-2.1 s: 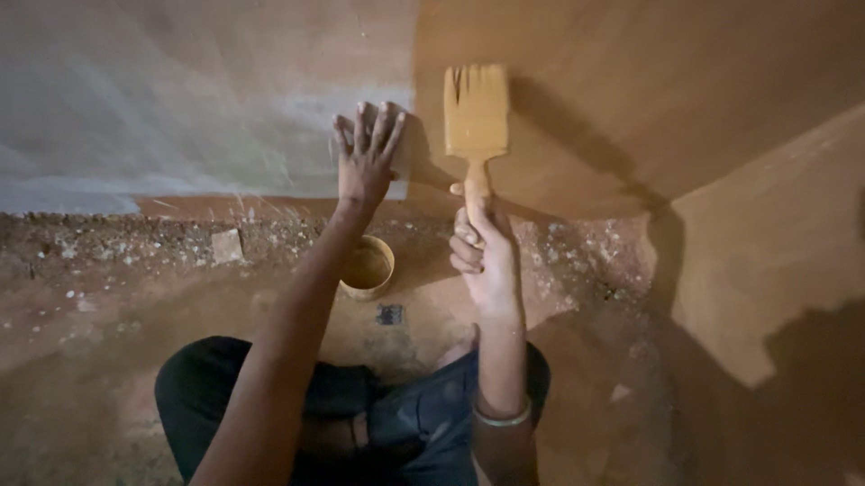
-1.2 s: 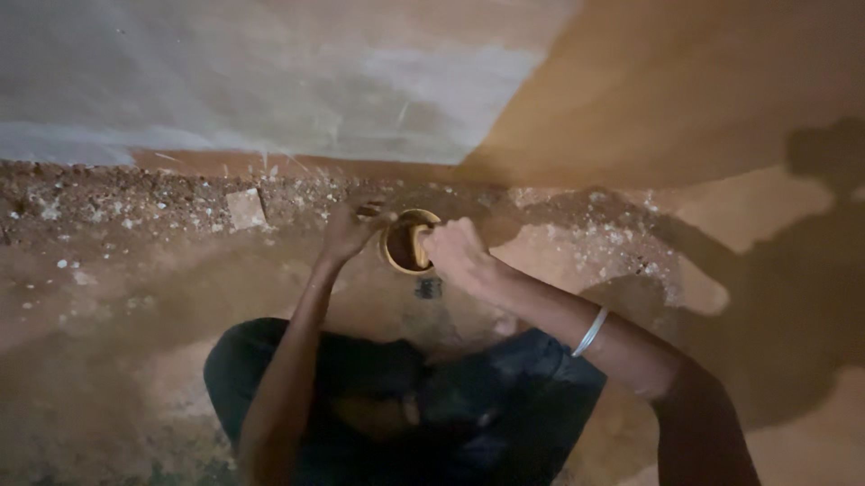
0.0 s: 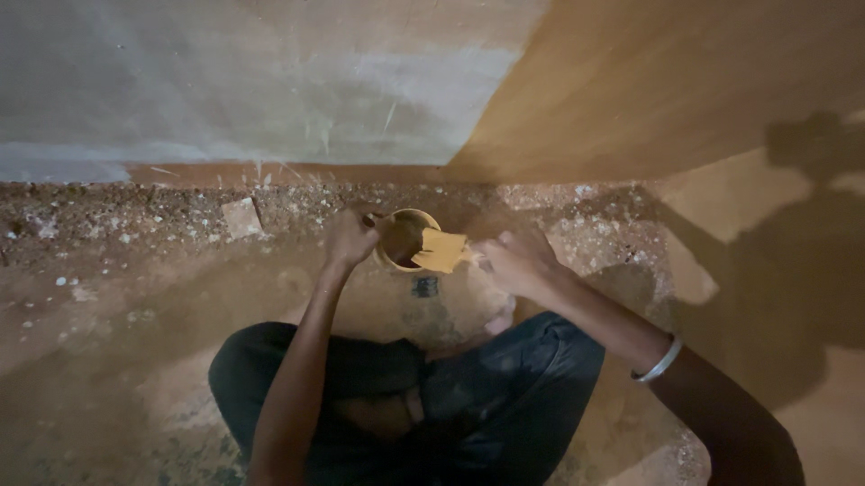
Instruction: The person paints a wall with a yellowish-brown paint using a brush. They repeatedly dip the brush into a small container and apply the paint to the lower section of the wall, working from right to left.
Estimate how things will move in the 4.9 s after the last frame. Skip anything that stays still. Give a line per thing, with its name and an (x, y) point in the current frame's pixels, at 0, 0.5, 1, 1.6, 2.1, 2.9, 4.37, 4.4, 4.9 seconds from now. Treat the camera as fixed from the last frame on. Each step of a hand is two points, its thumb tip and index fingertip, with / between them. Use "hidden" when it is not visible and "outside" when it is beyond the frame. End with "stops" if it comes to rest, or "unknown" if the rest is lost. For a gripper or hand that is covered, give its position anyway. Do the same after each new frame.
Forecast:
paint brush: (447, 251) (441, 241) (444, 243) (460, 240) (442, 246) (445, 253) (438, 269) (439, 269) (433, 225)
small round paint container: (408, 239) (408, 241) (405, 241) (403, 242) (409, 240) (408, 240) (393, 246) (391, 246) (363, 238)
left hand: (387, 220)/(383, 213) (389, 217)/(384, 214) (389, 221)/(382, 217) (390, 220)/(381, 217) (387, 219)/(384, 217) (386, 219)/(381, 213) (367, 231)/(356, 237) (363, 231)/(352, 237) (368, 204)/(342, 187)
right hand: (480, 263)/(471, 248) (485, 248)/(481, 245) (471, 227)/(486, 242) (499, 229)/(499, 231) (488, 264)/(486, 249) (496, 324)/(486, 268) (486, 298)/(468, 274) (486, 299)/(469, 276) (449, 253)/(454, 232)

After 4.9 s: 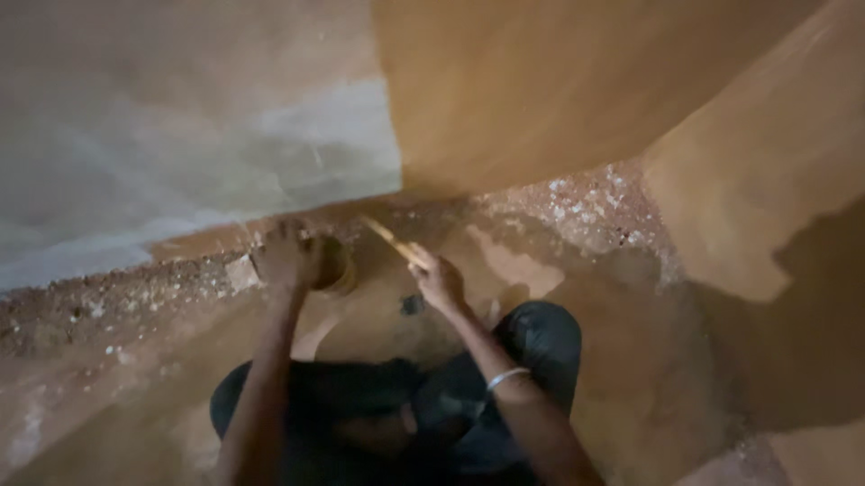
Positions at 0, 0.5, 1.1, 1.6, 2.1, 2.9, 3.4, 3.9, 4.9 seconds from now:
paint brush: (393, 242) (461, 220) (397, 255) (398, 265) (472, 222) (413, 233) (480, 219) (466, 218) (405, 253)
left hand: (324, 233)/(303, 224) (362, 236)/(359, 213) (373, 223)/(355, 203) (379, 227)/(369, 201) (381, 225)/(366, 201) (383, 226)/(368, 200) (385, 227)/(369, 201) (384, 224)/(368, 198) (384, 223)/(366, 194)
right hand: (414, 264)/(416, 244) (458, 246)/(471, 238) (401, 262)/(402, 260) (403, 269)/(403, 259) (455, 247)/(468, 232) (417, 262)/(424, 244) (463, 241)/(476, 233) (462, 241)/(472, 236) (408, 265)/(413, 249)

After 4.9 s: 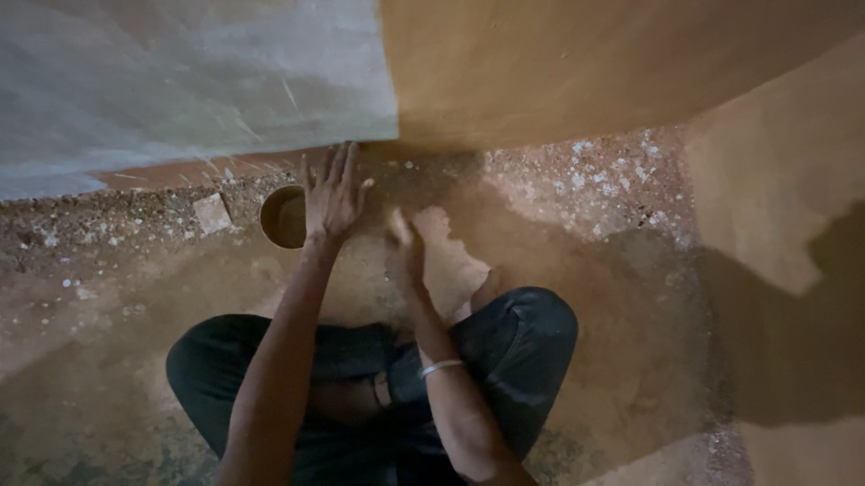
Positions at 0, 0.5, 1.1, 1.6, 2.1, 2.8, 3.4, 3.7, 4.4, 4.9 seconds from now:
paint brush: (395, 213) (451, 179) (498, 197) (415, 198) (386, 225) (385, 221) (410, 198) (424, 188) (457, 179) (389, 217)
right hand: (396, 227)/(404, 209) (433, 213)/(452, 202) (476, 212)/(492, 205) (417, 218)/(422, 210) (390, 230)/(395, 216) (393, 229)/(402, 212) (415, 226)/(426, 201) (421, 218)/(438, 205) (439, 216)/(456, 205) (394, 228)/(402, 207)

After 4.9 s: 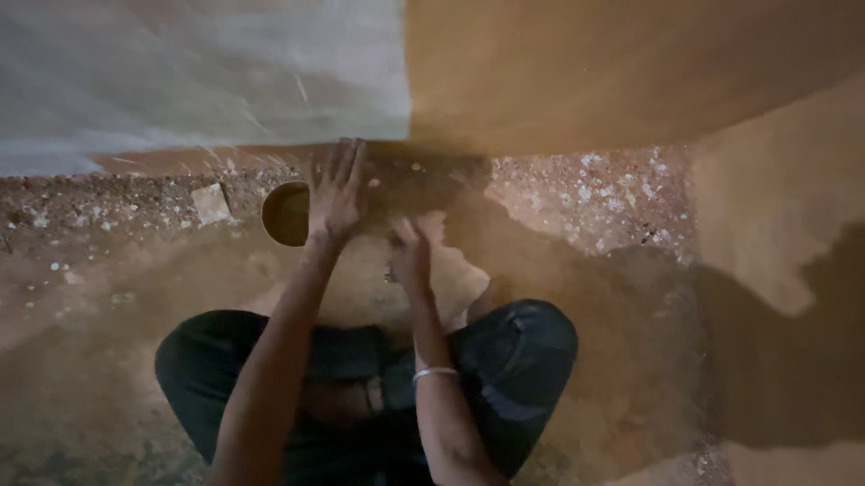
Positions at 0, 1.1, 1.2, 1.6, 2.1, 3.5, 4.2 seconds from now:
paint brush: (392, 219) (374, 227) (371, 230) (446, 188) (410, 186) (422, 192) (450, 191)
right hand: (396, 230)/(406, 209) (382, 228)/(386, 221) (373, 234)/(375, 228) (432, 227)/(443, 216) (405, 221)/(420, 205) (419, 226)/(427, 216) (436, 224)/(447, 214)

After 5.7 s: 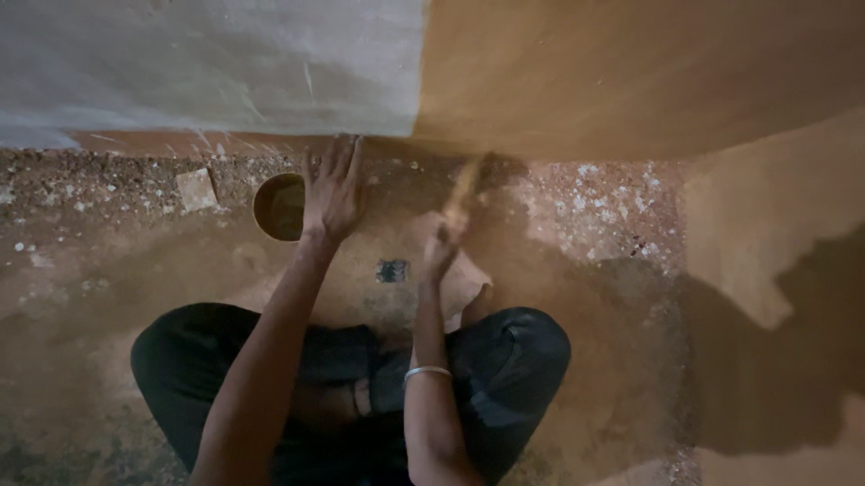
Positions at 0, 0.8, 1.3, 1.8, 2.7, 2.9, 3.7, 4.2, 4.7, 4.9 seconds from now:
paint brush: (462, 193) (327, 207) (263, 219) (278, 233) (316, 231) (320, 232) (353, 203) (374, 204) (445, 195) (463, 193)
left hand: (371, 180)/(356, 137) (215, 161)/(217, 151) (225, 171)/(234, 165) (251, 178)/(247, 167) outside outside outside (336, 188)/(328, 159) (330, 192)/(320, 166) (335, 193)/(331, 161)
right hand: (441, 216)/(450, 208) (380, 232)/(383, 210) (278, 217)/(280, 217) (316, 264)/(302, 236) (365, 253)/(359, 263) (370, 253)/(364, 261) (396, 242)/(391, 240) (397, 228)/(405, 199) (441, 219)/(453, 214) (459, 228)/(469, 227)

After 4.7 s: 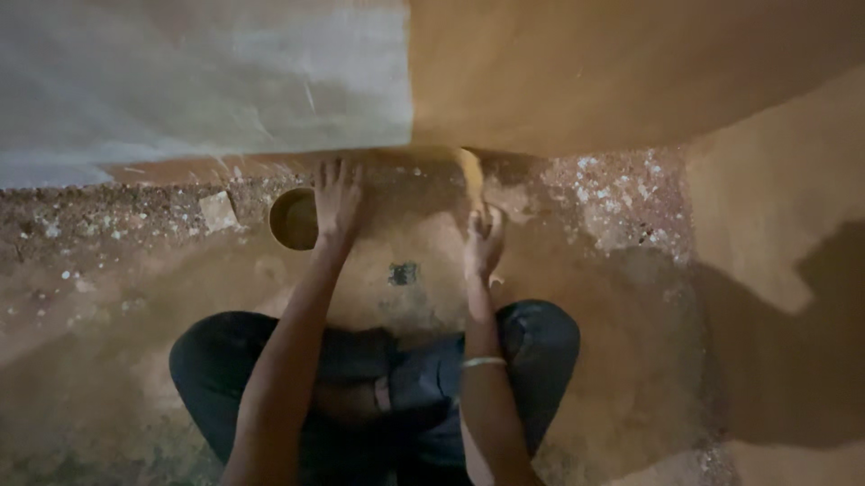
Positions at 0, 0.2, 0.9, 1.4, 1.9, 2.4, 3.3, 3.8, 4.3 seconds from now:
paint brush: (474, 185) (491, 183) (421, 205) (399, 215) (492, 186) (449, 187) (486, 191) (469, 188) (398, 215)
left hand: (367, 185)/(357, 161) (371, 186)/(367, 156) (381, 177)/(371, 144) (382, 178)/(372, 141) (386, 172)/(376, 137) stops
right hand: (471, 207)/(482, 204) (488, 217)/(497, 216) (420, 225)/(430, 217) (398, 241)/(408, 219) (463, 210)/(475, 203) (443, 217)/(456, 208) (461, 218)/(472, 213) (455, 216)/(467, 210) (402, 226)/(412, 214)

